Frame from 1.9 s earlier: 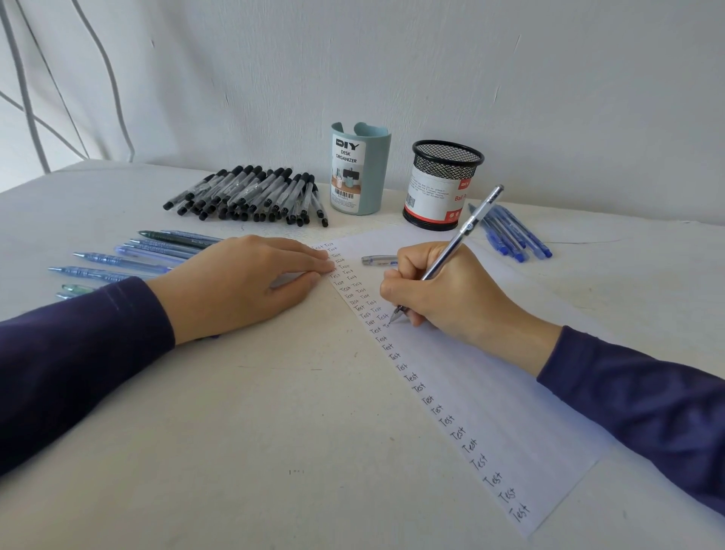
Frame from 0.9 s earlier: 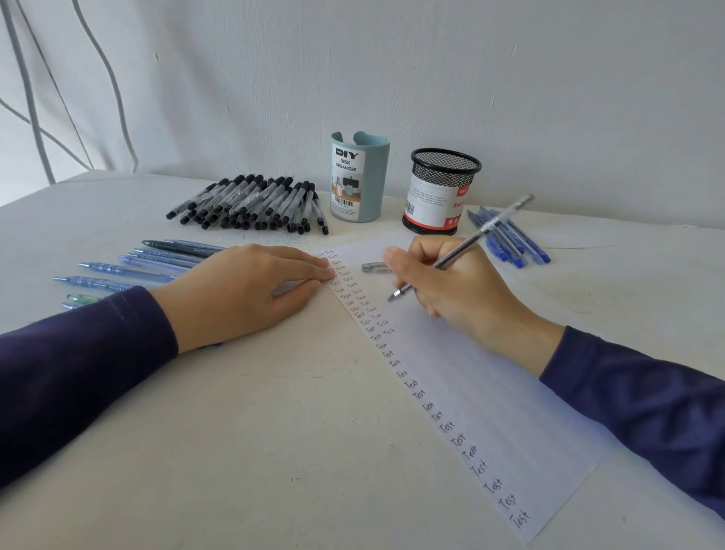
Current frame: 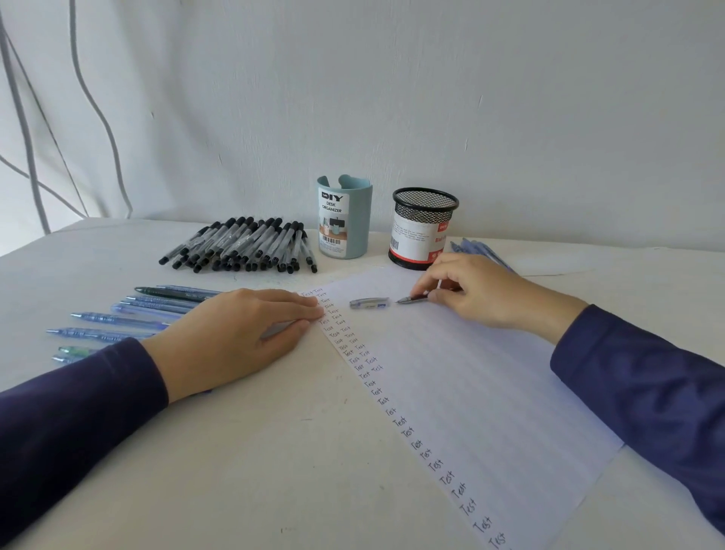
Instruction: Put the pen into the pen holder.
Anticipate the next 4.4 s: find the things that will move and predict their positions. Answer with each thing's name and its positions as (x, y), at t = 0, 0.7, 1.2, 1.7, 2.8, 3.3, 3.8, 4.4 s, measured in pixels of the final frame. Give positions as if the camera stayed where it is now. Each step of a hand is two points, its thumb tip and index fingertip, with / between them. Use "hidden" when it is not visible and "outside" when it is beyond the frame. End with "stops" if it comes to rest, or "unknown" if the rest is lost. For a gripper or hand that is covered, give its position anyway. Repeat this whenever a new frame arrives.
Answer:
clear silver gel pen: (436, 294) (409, 287) (496, 263) (528, 247) (513, 270) stops
clear pen cap: (369, 303) (380, 284) (483, 212) (515, 237) (492, 250) stops
blue retractable pen: (195, 290) (195, 290) (195, 290) (195, 290) (227, 301) (260, 290) (340, 326) (468, 280)
left hand: (305, 321)/(328, 312) (305, 322)/(328, 312) (307, 322)/(330, 310) (311, 321)/(329, 314) (245, 292)/(250, 291) (273, 285)/(271, 289) (335, 283)/(340, 274) (330, 316)/(331, 295)
right hand: (426, 294)/(408, 297) (409, 286)/(388, 282) (474, 199)/(496, 242) (537, 260)/(532, 243) (421, 280)/(423, 285) (420, 278)/(420, 288) (359, 350)/(355, 327) (466, 203)/(414, 226)

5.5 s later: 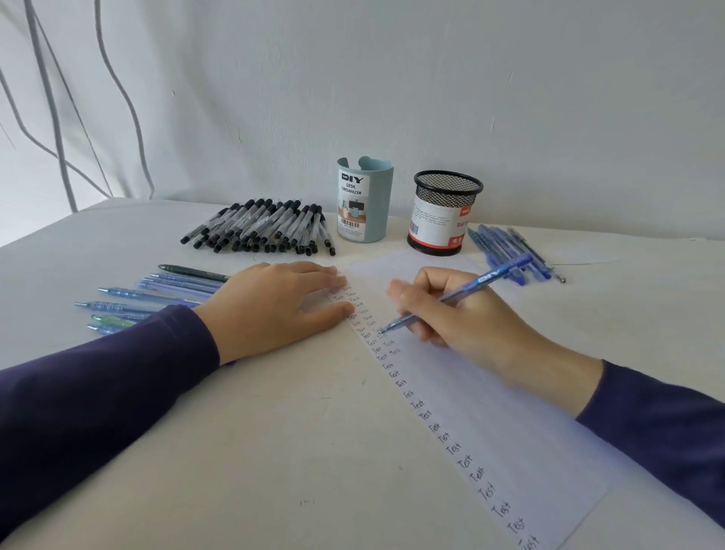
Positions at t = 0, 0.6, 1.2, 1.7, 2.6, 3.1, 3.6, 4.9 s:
blue retractable pen: (457, 295) (454, 292) (453, 292) (456, 290) (485, 268) (474, 278) (463, 260) (525, 248)
left hand: (350, 304)/(352, 277) (352, 306)/(353, 279) (352, 305)/(352, 277) (352, 306)/(353, 278) (351, 306)/(352, 281) (352, 303)/(353, 276) (352, 304)/(354, 276) (291, 257)/(304, 252)
right hand: (386, 286)/(405, 316) (388, 306)/(425, 332) (386, 311)/(419, 335) (390, 312)/(425, 335) (422, 248)/(445, 298) (448, 235)/(410, 273) (448, 219)/(411, 221) (433, 278)/(419, 283)

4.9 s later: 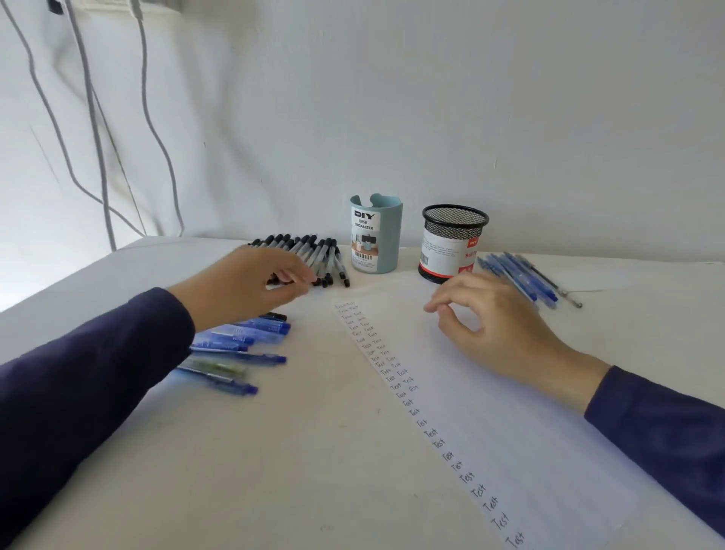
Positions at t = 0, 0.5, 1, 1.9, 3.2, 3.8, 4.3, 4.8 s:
dark green pen: (267, 316) (253, 301) (388, 337) (500, 322) (466, 330) (467, 328) (468, 324) (511, 310)
left hand: (307, 290)/(319, 286) (278, 302)/(281, 304) (344, 301)/(356, 294) (354, 336)/(361, 315) (359, 341)/(371, 317) (355, 339)/(372, 315) (354, 338)/(373, 313) (367, 306)/(359, 304)
right hand: (442, 308)/(428, 313) (444, 314)/(428, 318) (392, 368)/(385, 333) (462, 269)/(444, 300) (398, 346)/(435, 371) (400, 345)/(435, 368) (405, 339)/(435, 364) (425, 300)/(446, 341)

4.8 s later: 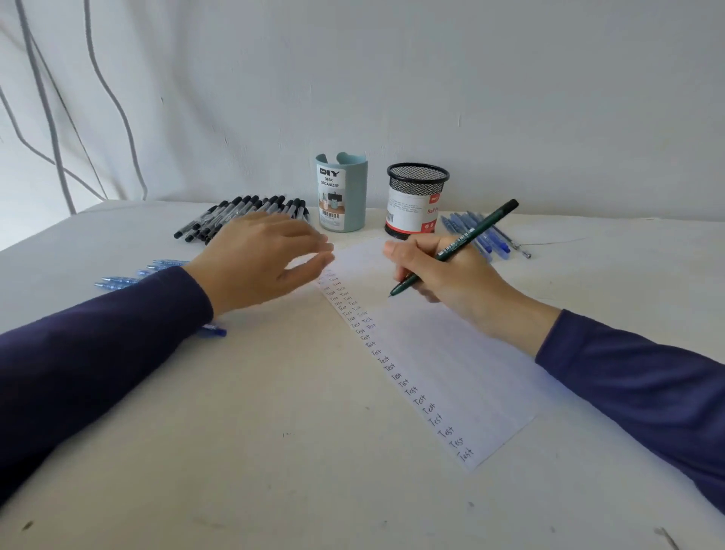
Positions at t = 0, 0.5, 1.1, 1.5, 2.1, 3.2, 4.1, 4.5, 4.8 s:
dark green pen: (454, 247) outside outside outside outside hidden hidden hidden hidden
blue retractable pen: (132, 287) (132, 287) hidden hidden hidden (219, 311) (445, 235) (434, 238) (381, 241)
left hand: (329, 253)/(324, 256) outside/(704, 481) outside outside outside (270, 216)/(262, 231) (345, 252)/(331, 251) (335, 266)/(324, 261) (336, 269)/(321, 252)
right hand: (382, 245)/(399, 280) outside outside outside outside (261, 313)/(278, 303) (442, 158)/(401, 189) (426, 173)/(382, 188) (390, 236)/(352, 239)

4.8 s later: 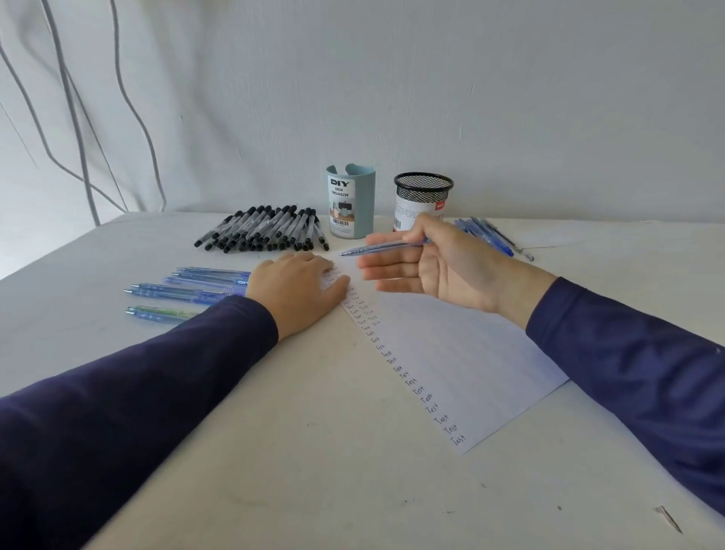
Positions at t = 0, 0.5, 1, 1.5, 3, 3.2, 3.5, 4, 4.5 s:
blue retractable pen: (391, 246) (420, 269) (414, 265) (411, 266) (417, 261) (430, 244) (430, 249) (453, 219) (498, 197)
right hand: (399, 241)/(364, 244) (347, 295)/(379, 307) (366, 292)/(387, 307) (364, 294)/(386, 308) (373, 287)/(393, 304) (383, 245)/(394, 271) (423, 224)/(402, 238) (452, 205)/(432, 202) (495, 204)/(501, 197)

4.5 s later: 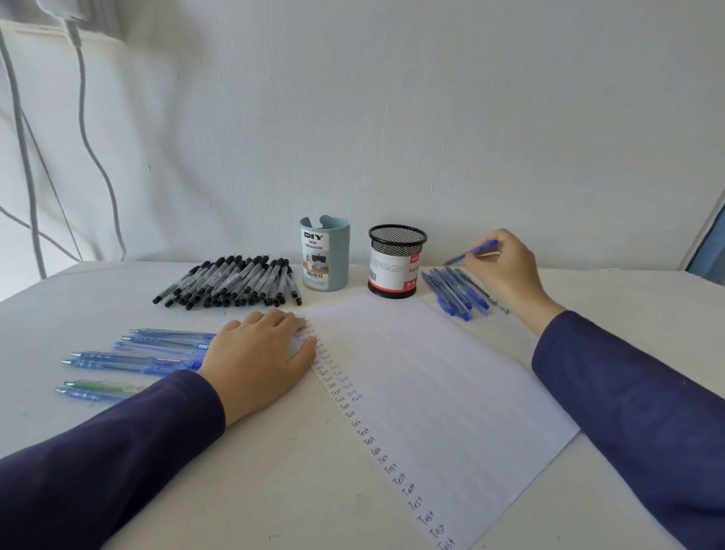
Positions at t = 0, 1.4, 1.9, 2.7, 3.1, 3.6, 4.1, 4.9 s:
blue retractable pen: (471, 254) (469, 293) stops
blue retractable pen: (173, 335) (257, 313) (324, 341) (426, 309) (391, 314) (409, 344) (402, 333) (398, 336)
left hand: (315, 338)/(310, 311) (262, 308)/(265, 312) (283, 322)/(295, 319) (311, 349)/(313, 330) stops
right hand: (469, 259)/(474, 252) (391, 314)/(376, 323) (348, 345)/(352, 341) (418, 237)/(390, 265) (394, 289)/(357, 304) (369, 340)/(346, 351) (347, 362)/(380, 381) (346, 366)/(377, 386)

